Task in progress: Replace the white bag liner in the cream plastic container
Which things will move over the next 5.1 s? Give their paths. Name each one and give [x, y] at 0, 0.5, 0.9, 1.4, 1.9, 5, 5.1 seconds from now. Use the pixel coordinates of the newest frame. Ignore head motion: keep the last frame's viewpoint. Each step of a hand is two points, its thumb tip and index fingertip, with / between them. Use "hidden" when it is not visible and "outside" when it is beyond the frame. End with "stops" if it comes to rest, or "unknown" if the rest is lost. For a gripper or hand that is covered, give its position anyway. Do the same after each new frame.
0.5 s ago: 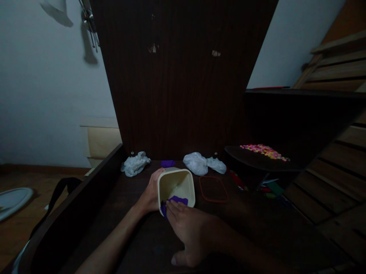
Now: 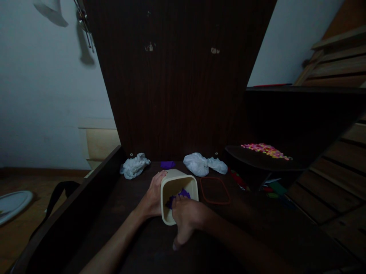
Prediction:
cream plastic container: [178, 194] [176, 194] [174, 193] [171, 188] [177, 181] [170, 189] [169, 189]
purple cloth: [179, 198] [178, 193] [175, 198] [176, 199] [165, 189] [170, 189] [168, 190]
left hand: [173, 205]/[167, 175] [172, 205]/[166, 176] [169, 203]/[165, 175] [168, 205]/[160, 167] [168, 196]/[162, 171] [167, 205]/[160, 172] [167, 205]/[159, 171]
right hand: [178, 253]/[170, 209] [166, 234]/[164, 209] [167, 225]/[162, 209] [184, 217]/[172, 206] [165, 199]/[163, 193] [151, 228]/[155, 199] [149, 233]/[153, 197]

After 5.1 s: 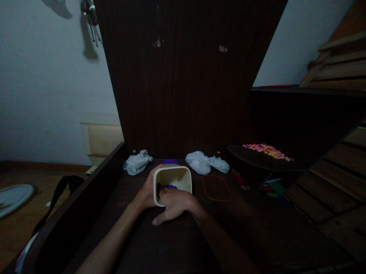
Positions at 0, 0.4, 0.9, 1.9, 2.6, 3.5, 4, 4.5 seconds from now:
cream plastic container: [173, 186] [173, 185] [181, 175] [175, 187] [175, 188] [177, 188] [177, 188] [180, 191]
purple cloth: [171, 187] [175, 195] [174, 188] hidden [174, 190] [177, 199] [176, 188] [177, 190]
left hand: [170, 202]/[164, 168] [171, 202]/[165, 168] [168, 190]/[160, 164] [171, 203]/[165, 172] [173, 204]/[166, 172] [173, 202]/[166, 171] [174, 202]/[167, 173] [176, 201]/[170, 174]
right hand: [154, 227]/[156, 194] [177, 214]/[172, 195] [179, 198]/[174, 194] unknown

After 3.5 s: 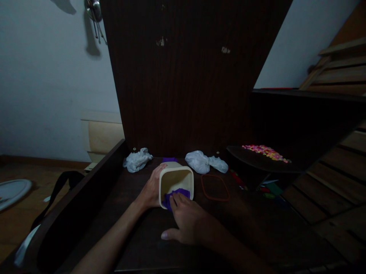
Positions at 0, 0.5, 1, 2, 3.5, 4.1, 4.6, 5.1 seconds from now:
purple cloth: [176, 196] [175, 186] [177, 188] [179, 193] [179, 196] stops
right hand: [161, 241]/[170, 198] [156, 230]/[160, 198] [163, 225]/[169, 191] [169, 212]/[164, 195] [163, 226]/[178, 196] [156, 235]/[161, 195] [167, 253]/[173, 199] unknown

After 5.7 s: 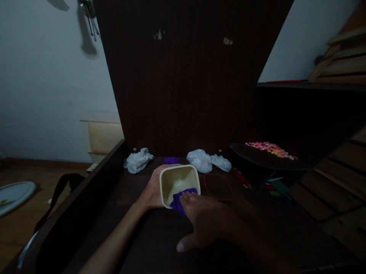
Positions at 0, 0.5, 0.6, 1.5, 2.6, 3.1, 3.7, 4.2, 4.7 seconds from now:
purple cloth: [182, 199] [177, 184] [175, 186] [175, 184] [179, 188] [184, 181] hidden hidden hidden
right hand: [182, 256]/[178, 201] [161, 230]/[167, 199] [157, 228]/[163, 195] [166, 230]/[170, 208] [174, 199]/[175, 201] [169, 196]/[172, 194] [169, 193]/[169, 194] [171, 188]/[172, 189] [169, 193]/[169, 195]

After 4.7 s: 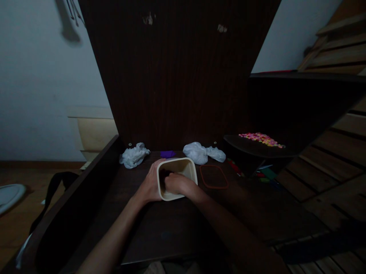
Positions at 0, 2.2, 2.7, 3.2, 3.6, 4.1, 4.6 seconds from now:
right hand: [167, 185]/[167, 187] [168, 180]/[168, 181] [167, 179]/[166, 177] [165, 177]/[163, 177] [168, 177]/[169, 175] [163, 180]/[162, 182] [165, 181]/[166, 184]

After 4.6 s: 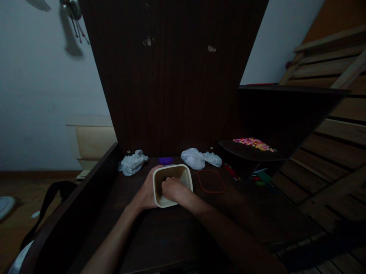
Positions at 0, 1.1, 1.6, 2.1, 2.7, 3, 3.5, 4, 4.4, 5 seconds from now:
cream plastic container: [173, 186] [163, 178] [174, 189] [176, 188] [176, 187] [175, 181] [174, 180] [172, 179] [172, 178] [175, 176]
purple cloth: hidden [182, 169] [182, 152] [165, 158] [165, 158] [167, 154] stops
left hand: [169, 201]/[164, 169] [166, 197]/[163, 171] [169, 208]/[170, 177] [171, 209]/[171, 174] [171, 207]/[168, 172] [173, 200]/[165, 168] [174, 194]/[165, 170] [165, 185]/[163, 176] [160, 177]/[160, 172] [155, 170]/[155, 184]
right hand: [163, 188]/[164, 190] [178, 168]/[179, 168] [180, 148]/[182, 147] [163, 152]/[162, 153] [166, 155]/[166, 157] [188, 156]/[178, 162] [182, 192]/[183, 170] [189, 194]/[189, 168] [189, 186]/[189, 177] [193, 178]/[191, 185]

